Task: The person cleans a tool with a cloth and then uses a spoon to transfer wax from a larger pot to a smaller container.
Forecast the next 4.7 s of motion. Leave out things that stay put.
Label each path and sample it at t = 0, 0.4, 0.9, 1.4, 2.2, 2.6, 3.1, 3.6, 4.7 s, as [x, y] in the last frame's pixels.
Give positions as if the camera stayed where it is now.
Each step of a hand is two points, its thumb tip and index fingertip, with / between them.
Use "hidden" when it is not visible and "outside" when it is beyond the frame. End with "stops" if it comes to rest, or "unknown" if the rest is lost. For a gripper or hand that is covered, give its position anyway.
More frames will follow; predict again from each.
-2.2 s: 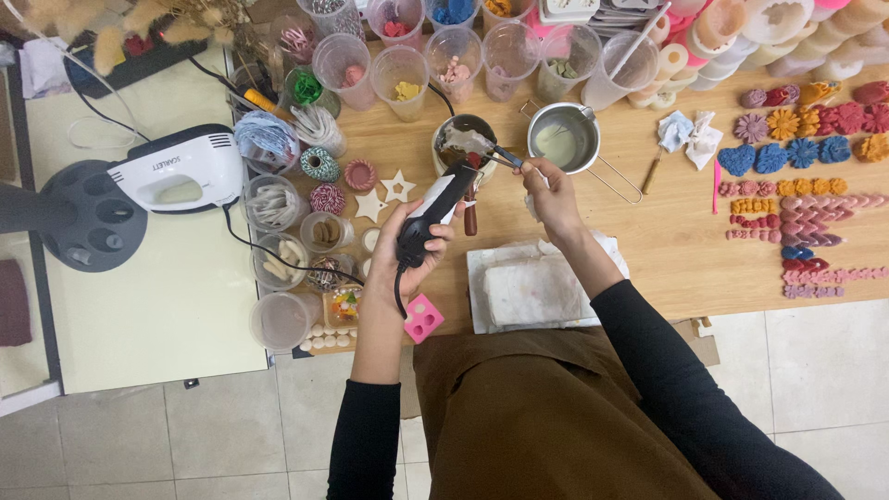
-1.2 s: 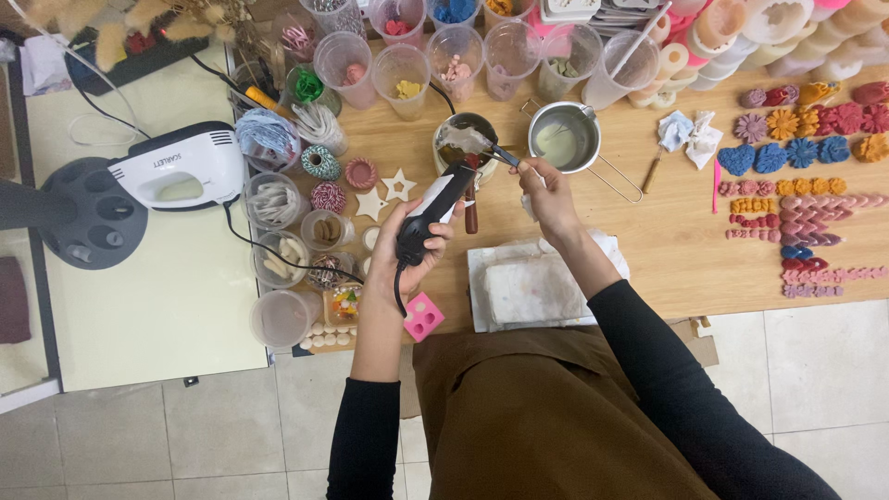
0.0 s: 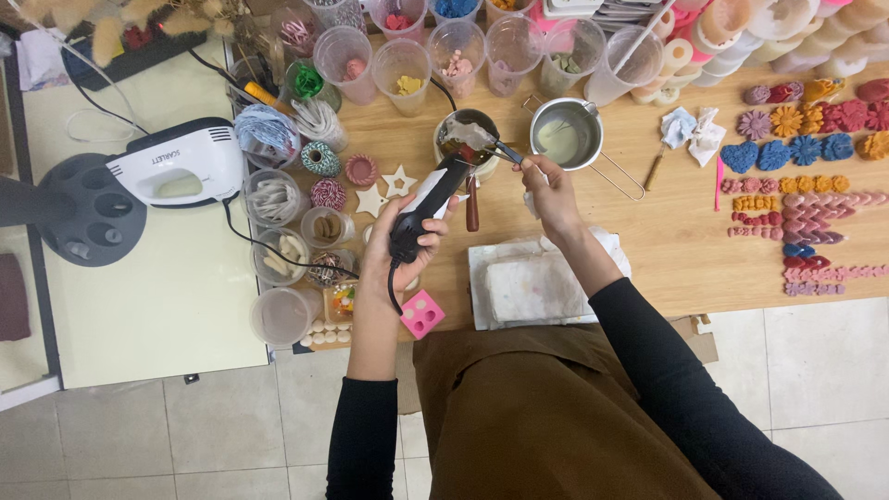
left hand: [408, 196]/[447, 190] [406, 194]/[437, 179] [409, 196]/[447, 187] [416, 201]/[452, 193] [416, 204]/[453, 196] [414, 203]/[450, 197] [406, 202]/[443, 194] [399, 199]/[440, 191] [387, 195]/[426, 184]

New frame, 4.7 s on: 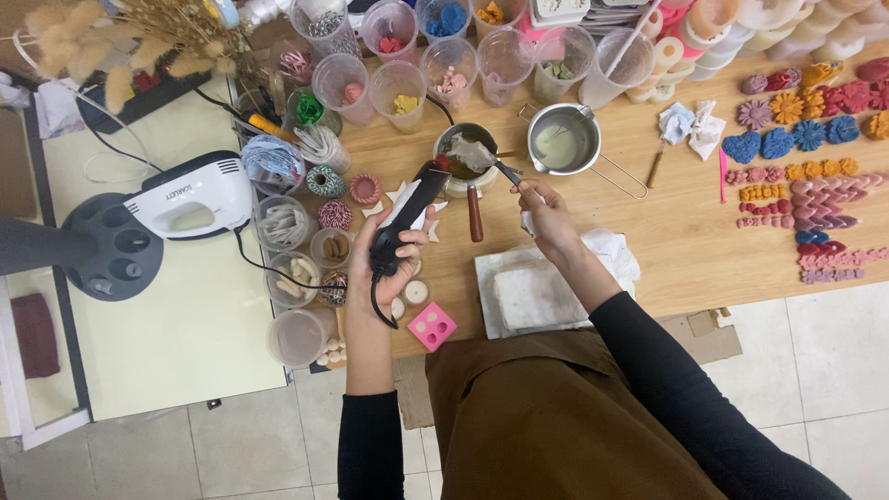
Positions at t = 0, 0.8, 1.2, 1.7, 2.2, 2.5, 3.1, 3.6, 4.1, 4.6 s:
black and white heat gun: [408, 218] [412, 217] [409, 216] [407, 205] [410, 205] [417, 213] [422, 216] [428, 219] stops
left hand: [386, 210]/[423, 197] [386, 209]/[428, 197] [386, 208]/[427, 195] [381, 197]/[423, 185] [384, 198]/[425, 187] [392, 203]/[435, 191] [397, 210]/[440, 198] [404, 212]/[447, 200] stops

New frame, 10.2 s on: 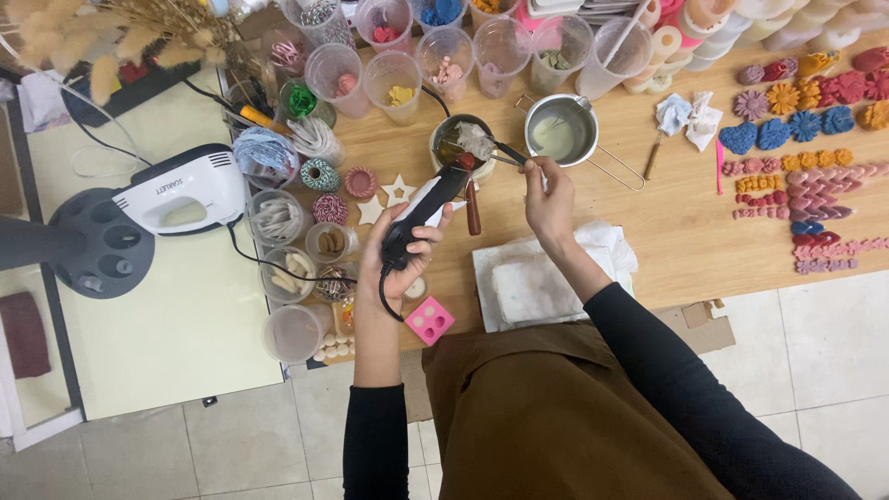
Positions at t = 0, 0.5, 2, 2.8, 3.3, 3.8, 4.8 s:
black tweezers: [511, 153] [507, 149] [519, 173] [525, 139] [514, 119] [511, 122] [498, 124]
right hand: [529, 161]/[523, 169] [520, 156]/[515, 165] [537, 186]/[527, 194] [554, 144]/[556, 137] [536, 109]/[543, 98] [533, 110]/[540, 100] [512, 110]/[521, 103]

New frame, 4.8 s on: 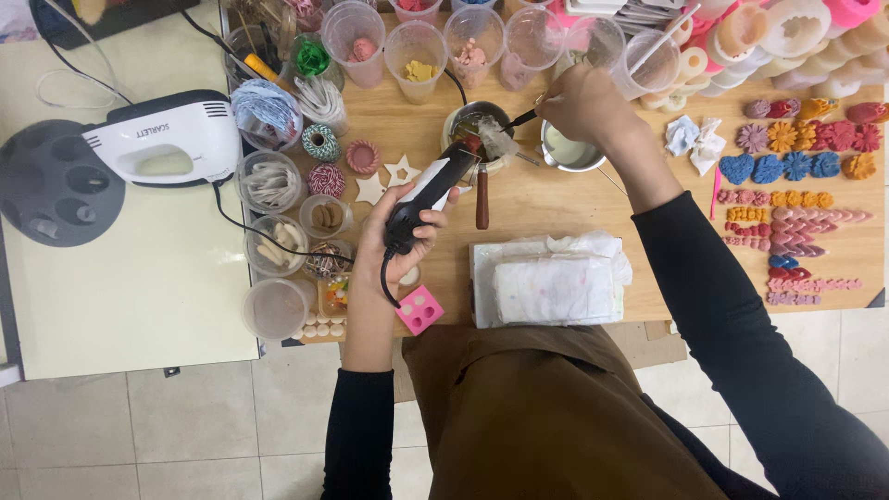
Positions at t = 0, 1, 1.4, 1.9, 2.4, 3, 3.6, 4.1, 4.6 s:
translucent lump of wax: [496, 139] [500, 139] [491, 141] [483, 126] [486, 130] stops
right hand: [544, 106]/[552, 100] [545, 103]/[559, 98] [545, 123]/[545, 116] [549, 124]/[550, 129] [549, 130]/[549, 133] stops

